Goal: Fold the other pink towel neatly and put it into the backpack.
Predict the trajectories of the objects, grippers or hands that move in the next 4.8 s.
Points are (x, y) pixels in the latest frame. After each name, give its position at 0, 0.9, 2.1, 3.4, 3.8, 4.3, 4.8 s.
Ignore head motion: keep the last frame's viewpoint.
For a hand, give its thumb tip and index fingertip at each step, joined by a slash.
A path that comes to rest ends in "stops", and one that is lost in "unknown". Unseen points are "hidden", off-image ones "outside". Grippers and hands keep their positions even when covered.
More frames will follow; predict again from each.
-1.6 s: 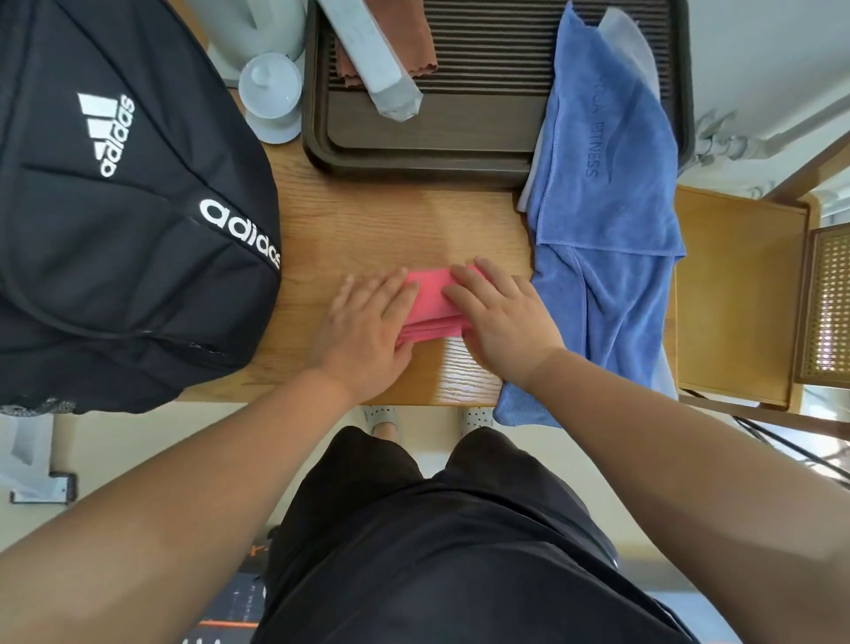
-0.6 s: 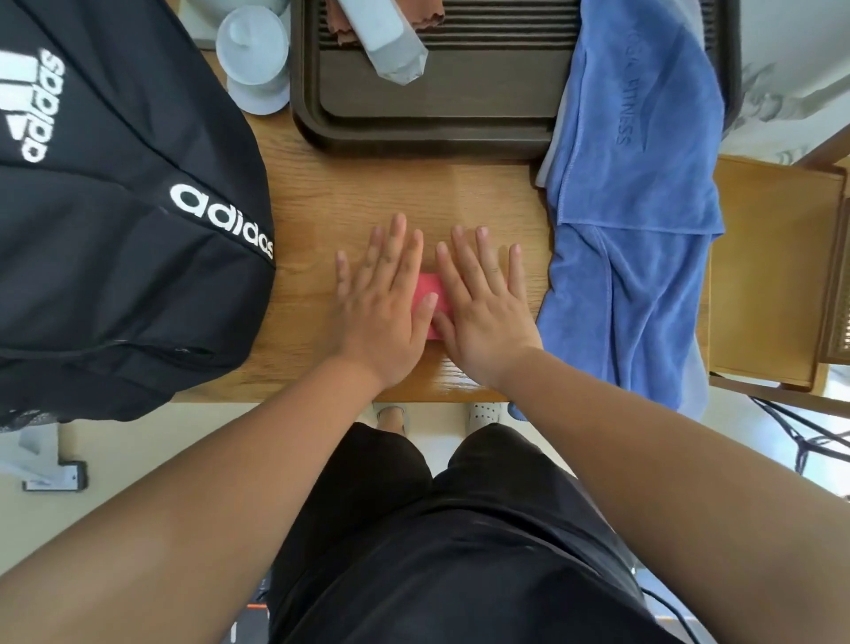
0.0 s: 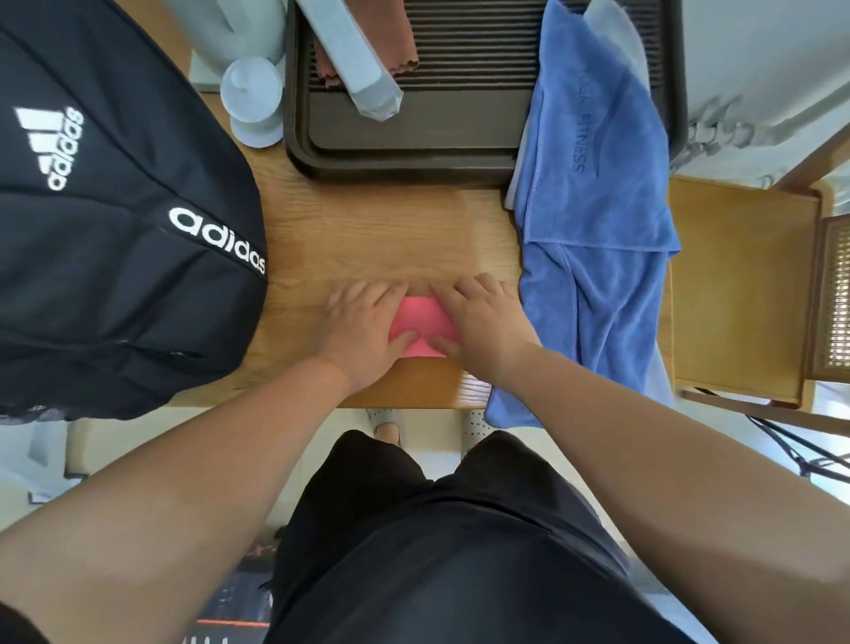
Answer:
pink towel: (424, 325) (253, 295) outside (42, 219) (57, 222) (70, 227) outside
left hand: (415, 329)/(401, 283) (256, 286)/(197, 218) outside outside outside outside outside
right hand: (427, 334)/(436, 287) (307, 179)/(327, 136) outside (102, 221)/(124, 204) (60, 297)/(61, 225) (75, 305)/(84, 212) outside

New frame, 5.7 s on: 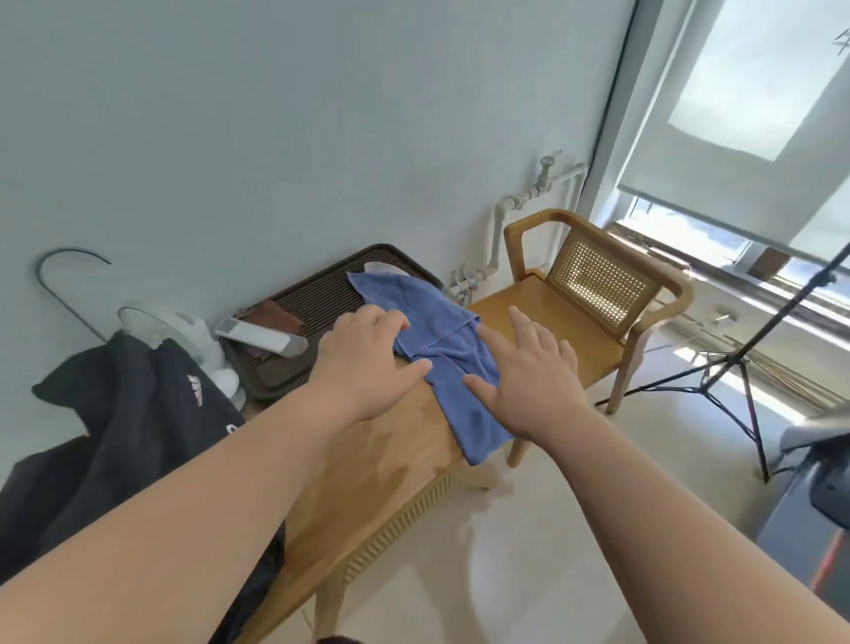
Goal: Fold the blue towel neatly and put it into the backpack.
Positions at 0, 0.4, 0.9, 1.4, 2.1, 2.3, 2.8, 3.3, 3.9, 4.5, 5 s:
blue towel: (445, 348) (445, 348) (453, 336) (454, 328) (468, 338) (460, 345) (449, 444) (446, 410) (439, 400) (421, 394) (420, 399)
left hand: (428, 362)/(403, 328) (448, 360)/(426, 344) (454, 363)/(440, 345) (443, 317)/(440, 308) (403, 333)/(406, 331) (432, 355)/(398, 368) (372, 434)/(366, 447) (344, 427)/(351, 427) (328, 429)/(335, 430) (324, 398)/(310, 391) (420, 411)/(359, 389)
right hand: (465, 372)/(480, 323) (494, 368)/(502, 338) (492, 355)/(494, 343) (467, 306)/(470, 293) (458, 286)/(465, 305) (449, 304)/(470, 319) (524, 391)/(539, 381) (485, 334)/(502, 335) (444, 317)/(458, 322) (435, 312)/(446, 314) (474, 320)/(468, 321)

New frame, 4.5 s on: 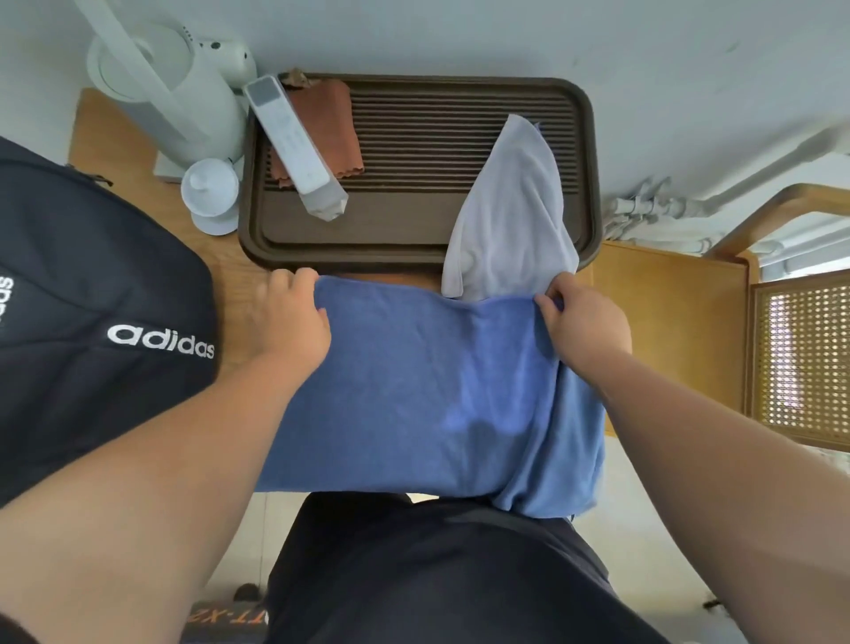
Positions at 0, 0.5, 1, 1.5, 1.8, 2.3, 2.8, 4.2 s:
blue towel: (432, 392) (429, 390) (441, 397) (431, 391) (442, 396) (435, 396) (482, 420) (434, 416)
left hand: (318, 306)/(310, 281) (417, 406)/(372, 317) (430, 386)/(387, 310) (525, 428)/(516, 343) (525, 431)/(516, 342) (522, 444)/(508, 360) (633, 429)/(605, 402) (485, 466)/(498, 460)
right hand: (545, 294)/(558, 308) (588, 347)/(581, 332) (592, 285)/(597, 287) (589, 395)/(602, 411) (659, 345)/(654, 351) (636, 426)/(642, 445) (642, 431)/(627, 396) (551, 315)/(536, 287)

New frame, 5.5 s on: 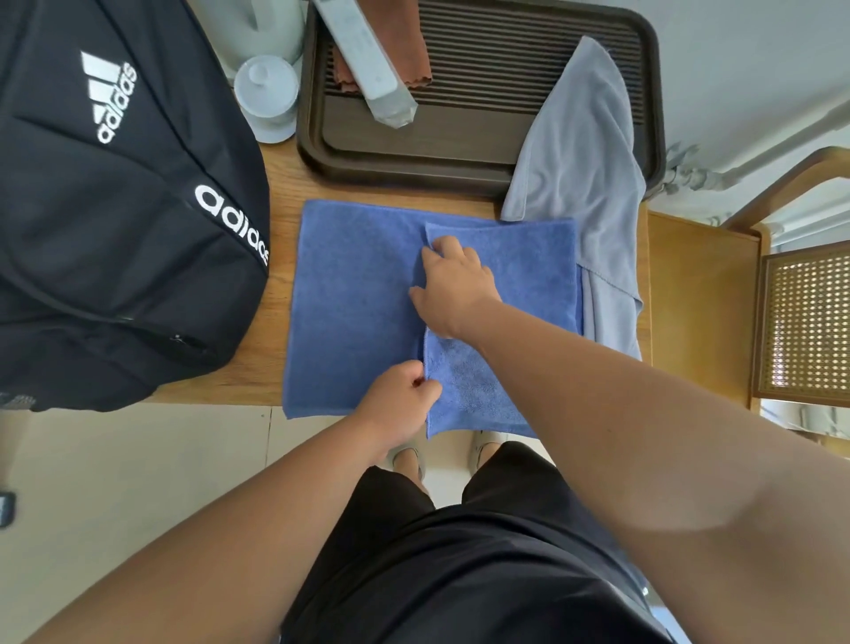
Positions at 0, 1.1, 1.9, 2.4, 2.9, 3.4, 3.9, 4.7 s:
blue towel: (432, 325) (384, 331) (414, 314) (426, 315) (411, 322) (407, 329) (428, 349) (439, 342)
left hand: (430, 387)/(414, 391) (291, 358)/(279, 374) (395, 388)/(361, 319) (369, 371)/(342, 331) (311, 382)/(295, 380) (355, 377)/(336, 348) (394, 378)/(389, 289) (369, 281)/(373, 269)
right hand: (415, 284)/(428, 266) (300, 245)/(310, 193) (432, 373)/(450, 269) (427, 326)/(430, 271) (389, 340)/(379, 273) (409, 325)/(425, 260) (460, 346)/(499, 358) (513, 293)/(515, 290)

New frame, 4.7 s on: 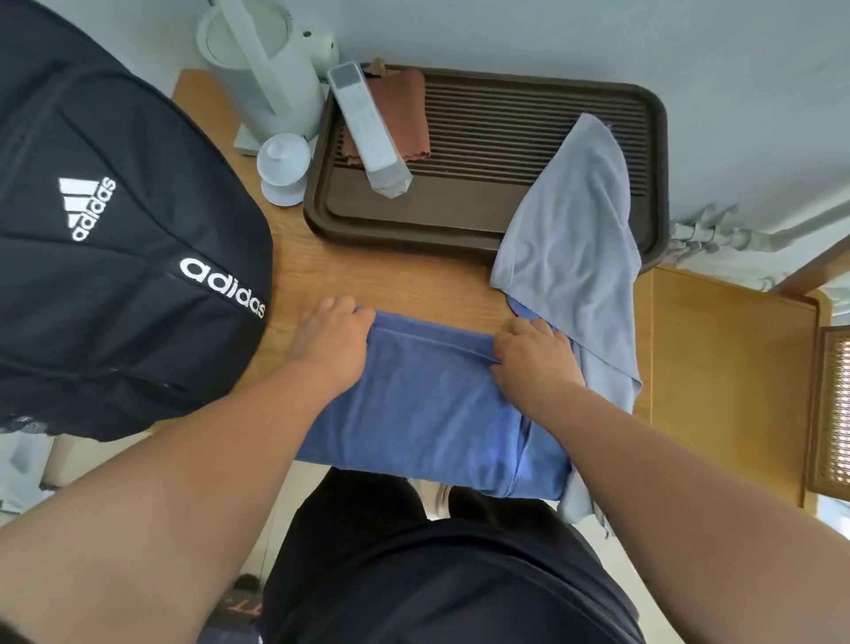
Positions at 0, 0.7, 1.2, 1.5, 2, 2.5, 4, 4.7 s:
blue towel: (418, 401) (413, 396) (413, 389) (412, 393) (411, 406) (416, 350) (406, 346) (402, 347)
left hand: (356, 336)/(363, 324) (365, 328)/(353, 326) (370, 280)/(369, 290) (373, 298)/(370, 290) (362, 322)/(365, 314) (341, 237)/(346, 245) (395, 347)/(378, 286) (368, 340)/(355, 282)
right hand: (498, 359)/(501, 355) (512, 345)/(514, 350) (538, 338)/(521, 331) (526, 338)/(517, 326) (513, 357)/(504, 346) (548, 263)/(533, 258) (403, 347)/(443, 297) (383, 355)/(422, 301)

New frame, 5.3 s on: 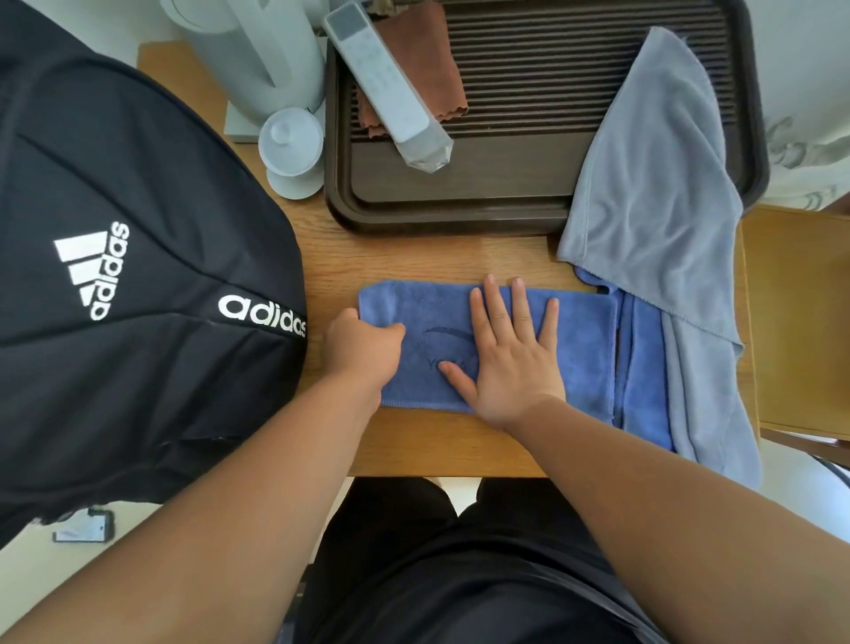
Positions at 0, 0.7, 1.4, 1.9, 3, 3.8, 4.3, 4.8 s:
blue towel: (471, 348) (488, 347) (562, 346) (559, 356) (530, 379) (536, 348) (522, 358) (527, 390)
left hand: (397, 319)/(379, 318) (427, 327)/(425, 314) (614, 360)/(595, 361) (569, 394)/(522, 307) (498, 382)/(485, 313) (530, 387)/(511, 307) (532, 406)/(507, 332) (512, 397)/(486, 334)
right hand: (444, 356)/(480, 290) (461, 348)/(479, 288) (619, 337)/(606, 306) (598, 364)/(595, 341) (551, 377)/(531, 294) (586, 341)/(562, 318) (528, 355)/(523, 295) (546, 390)/(546, 353)

